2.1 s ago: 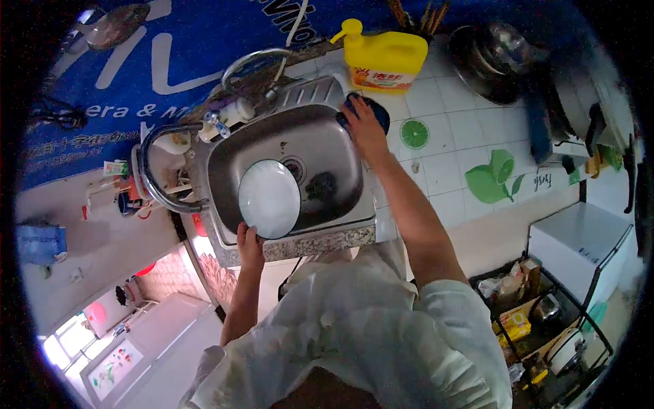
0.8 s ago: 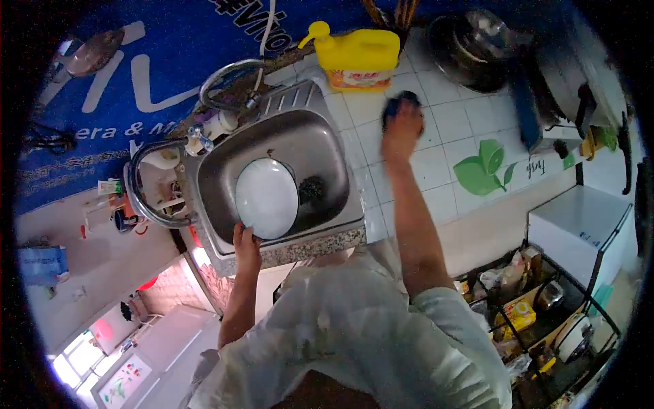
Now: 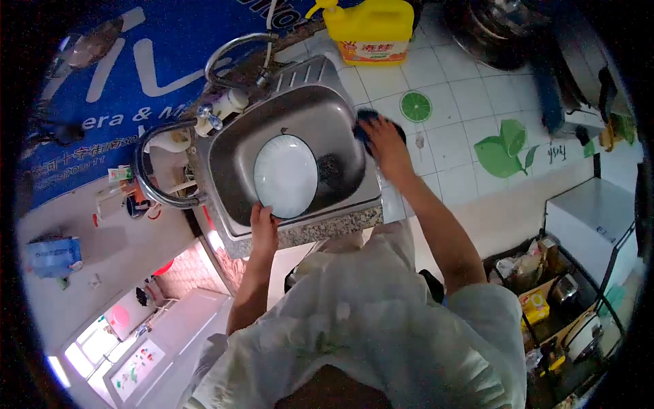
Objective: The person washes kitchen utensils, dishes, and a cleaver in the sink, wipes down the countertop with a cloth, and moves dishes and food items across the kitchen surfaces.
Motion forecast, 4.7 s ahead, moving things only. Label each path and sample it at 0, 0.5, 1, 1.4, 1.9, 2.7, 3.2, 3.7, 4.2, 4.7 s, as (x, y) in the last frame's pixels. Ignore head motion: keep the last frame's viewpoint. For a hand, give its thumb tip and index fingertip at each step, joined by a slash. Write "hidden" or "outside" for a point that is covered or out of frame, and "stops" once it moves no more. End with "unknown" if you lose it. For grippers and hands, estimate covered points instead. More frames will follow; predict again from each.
white plate with dark rim: (285, 177) (356, 131) (400, 107) (400, 112) (403, 116) (335, 161) (355, 203) (400, 219) (581, 223) (626, 218)
blue cleaning cloth: (376, 130) (503, 156) (483, 136) (466, 107) (452, 100) (383, 134) (494, 158) (422, 157) (446, 158) (446, 158)
left hand: (269, 210)/(268, 204) (318, 152)/(314, 140) (366, 123)/(366, 118) (369, 129)/(366, 121) (376, 138)/(367, 129) (313, 200)/(310, 191) (330, 238)/(325, 226) (369, 262)/(361, 241) (559, 231)/(556, 211) (617, 199)/(616, 192)
right hand: (371, 142)/(364, 122) (488, 158)/(500, 147) (485, 155)/(493, 138) (471, 121)/(471, 101) (456, 113)/(452, 92) (384, 147)/(375, 130) (488, 178)/(500, 165) (421, 187)/(414, 165) (595, 226)/(580, 218) (623, 237)/(617, 234)

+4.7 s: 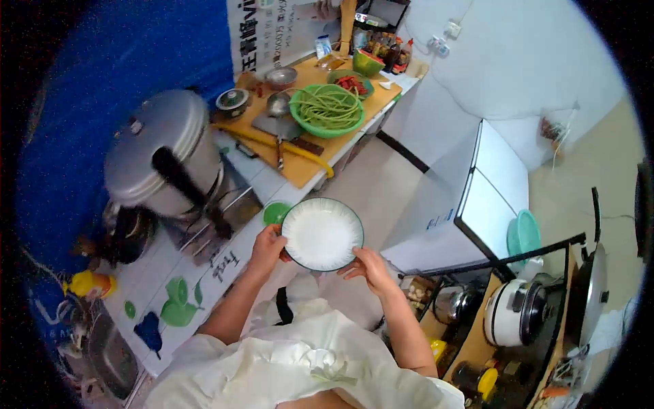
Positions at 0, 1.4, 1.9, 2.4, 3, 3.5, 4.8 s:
white plate with dark rim: (322, 234) (391, 17) (373, 19) (374, 19) (374, 19) (374, 19) hidden
metal ladle with wooden handle: (279, 125) (279, 125) (279, 125) (279, 125) (279, 125) (280, 128) (158, 321)
left hand: (285, 238)/(286, 230) (342, 72)/(340, 75) (348, 76)/(344, 78) (349, 104)/(343, 103) (352, 201)/(345, 198) (347, 246)/(342, 245) (217, 363)/(216, 357)
right hand: (356, 248)/(349, 255) (399, 22)/(395, 23) (380, 21)/(379, 25) (366, 44)/(361, 45) (329, 139)/(326, 144) (274, 148)/(275, 155) (194, 320)/(194, 324)

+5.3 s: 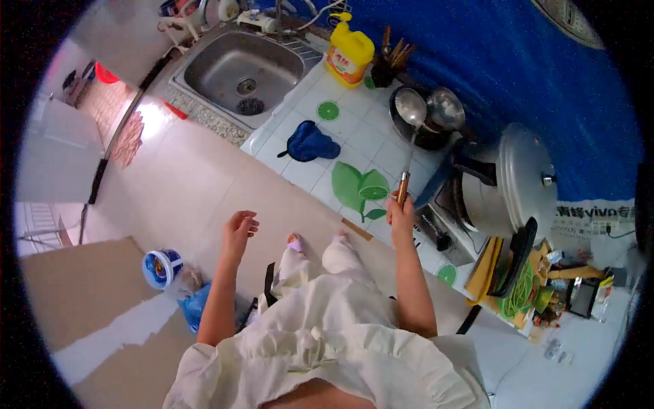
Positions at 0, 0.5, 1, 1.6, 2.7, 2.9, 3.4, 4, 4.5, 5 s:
blue cleaning cloth: (310, 144) (310, 144) (310, 144) (326, 144) (340, 196) (361, 200) (432, 196) (443, 187) (462, 241) (478, 245)
metal ladle with wooden handle: (411, 149) (402, 153) (400, 160) (402, 167) stops
left hand: (249, 216)/(255, 215) (277, 187)/(280, 186) (317, 167)/(320, 152) (331, 173)/(340, 148) (332, 190)/(344, 186) (360, 192)/(367, 184) (396, 228)/(405, 223) (405, 221)/(412, 215) (421, 230)/(445, 216) (421, 232)/(445, 215)
right hand: (390, 199)/(392, 195) (386, 194)/(393, 193) (377, 201)/(394, 194) (356, 187)/(368, 176) (334, 202)/(354, 186) (366, 209)/(381, 196) (429, 206)/(437, 199) (431, 194)/(443, 186) (462, 249)/(471, 241) (476, 251)/(485, 245)

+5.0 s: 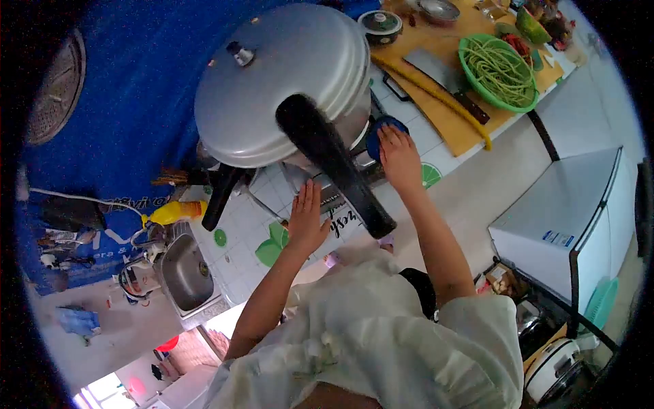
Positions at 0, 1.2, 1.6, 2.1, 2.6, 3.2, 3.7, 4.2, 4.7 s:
blue cleaning cloth: (384, 136) (394, 174) (341, 219) (312, 189) (391, 203) (362, 197) (302, 242) (393, 262) (522, 263)
left hand: (326, 221)/(314, 187) (325, 223)/(316, 187) (318, 222)/(313, 187) (268, 243)/(262, 221) (296, 231)/(296, 205) (314, 225)/(314, 190) (315, 216)/(314, 185) (325, 222)/(312, 190) (314, 205)/(302, 179)
right hand: (387, 147)/(383, 130) (388, 196)/(387, 174) (343, 226)/(343, 210) (317, 212)/(304, 195) (390, 216)/(401, 198) (359, 204)/(367, 193) (307, 229)/(306, 223) (402, 266)/(396, 245) (524, 270)/(525, 252)

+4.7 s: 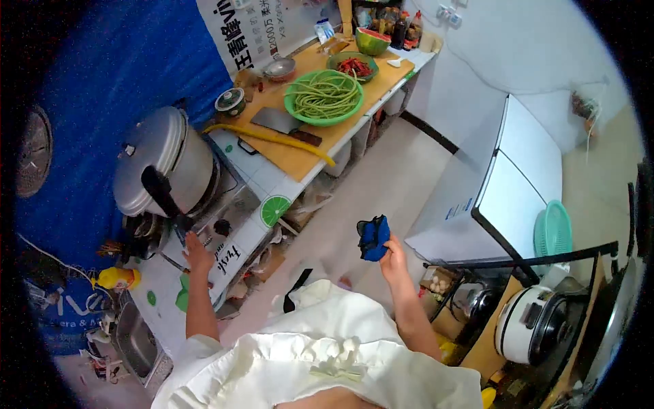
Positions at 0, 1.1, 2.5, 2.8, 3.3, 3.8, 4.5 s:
blue cleaning cloth: (373, 237) (389, 78) (378, 84) stops
green bowl of red chili peppers: (353, 67) (353, 67) (358, 19) (408, 16) (413, 7) (424, 6) (508, 82)
left hand: (206, 254)/(192, 235) (337, 95)/(340, 90) (344, 95)/(341, 90) (364, 55)/(363, 49) (406, 27)/(409, 17) (410, 33)/(413, 22) (426, 46)/(426, 40)
right hand: (384, 244)/(379, 229) (395, 61)/(395, 62) (375, 38)/(371, 41) (430, 44)/(427, 44) (434, 42)/(431, 43) (436, 45)/(433, 45) (511, 113)/(508, 114)

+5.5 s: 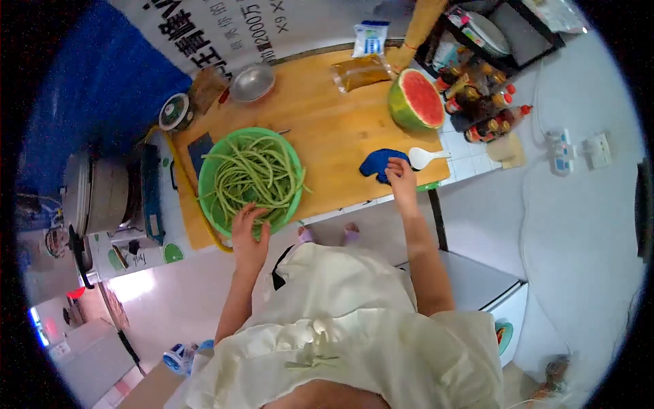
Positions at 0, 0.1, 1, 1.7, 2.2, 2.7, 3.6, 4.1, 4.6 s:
blue cleaning cloth: (383, 164) (383, 163) (477, 160) (472, 153) (472, 153) (472, 153) (472, 153) hidden hidden
white plastic rice paddle: (424, 157) (424, 157) (424, 157) (428, 153) (452, 135) hidden hidden hidden hidden
green colander of long beans: (251, 183) (251, 183) (251, 183) (246, 187) (245, 187) (236, 176) (192, 266) (192, 271) (211, 315)
small metal spoon: (283, 132) (283, 132) (283, 132) (283, 132) (283, 132) (272, 135) (253, 139) (247, 136) (210, 218)
left hand: (266, 225)/(262, 213) (252, 229)/(247, 217) (224, 228)/(210, 217) (246, 231)/(249, 225) (243, 231)/(246, 223) (244, 224)/(241, 217) (214, 306)/(213, 300) (217, 310)/(213, 303) (243, 342)/(238, 337)
right hand: (387, 170)/(393, 159) (375, 170)/(384, 150) (474, 155)/(479, 146) (448, 160)/(448, 149) (452, 146)/(457, 134) (395, 162)/(393, 156) (258, 175)/(251, 174) (240, 117)/(241, 112) (228, 225)/(228, 226)

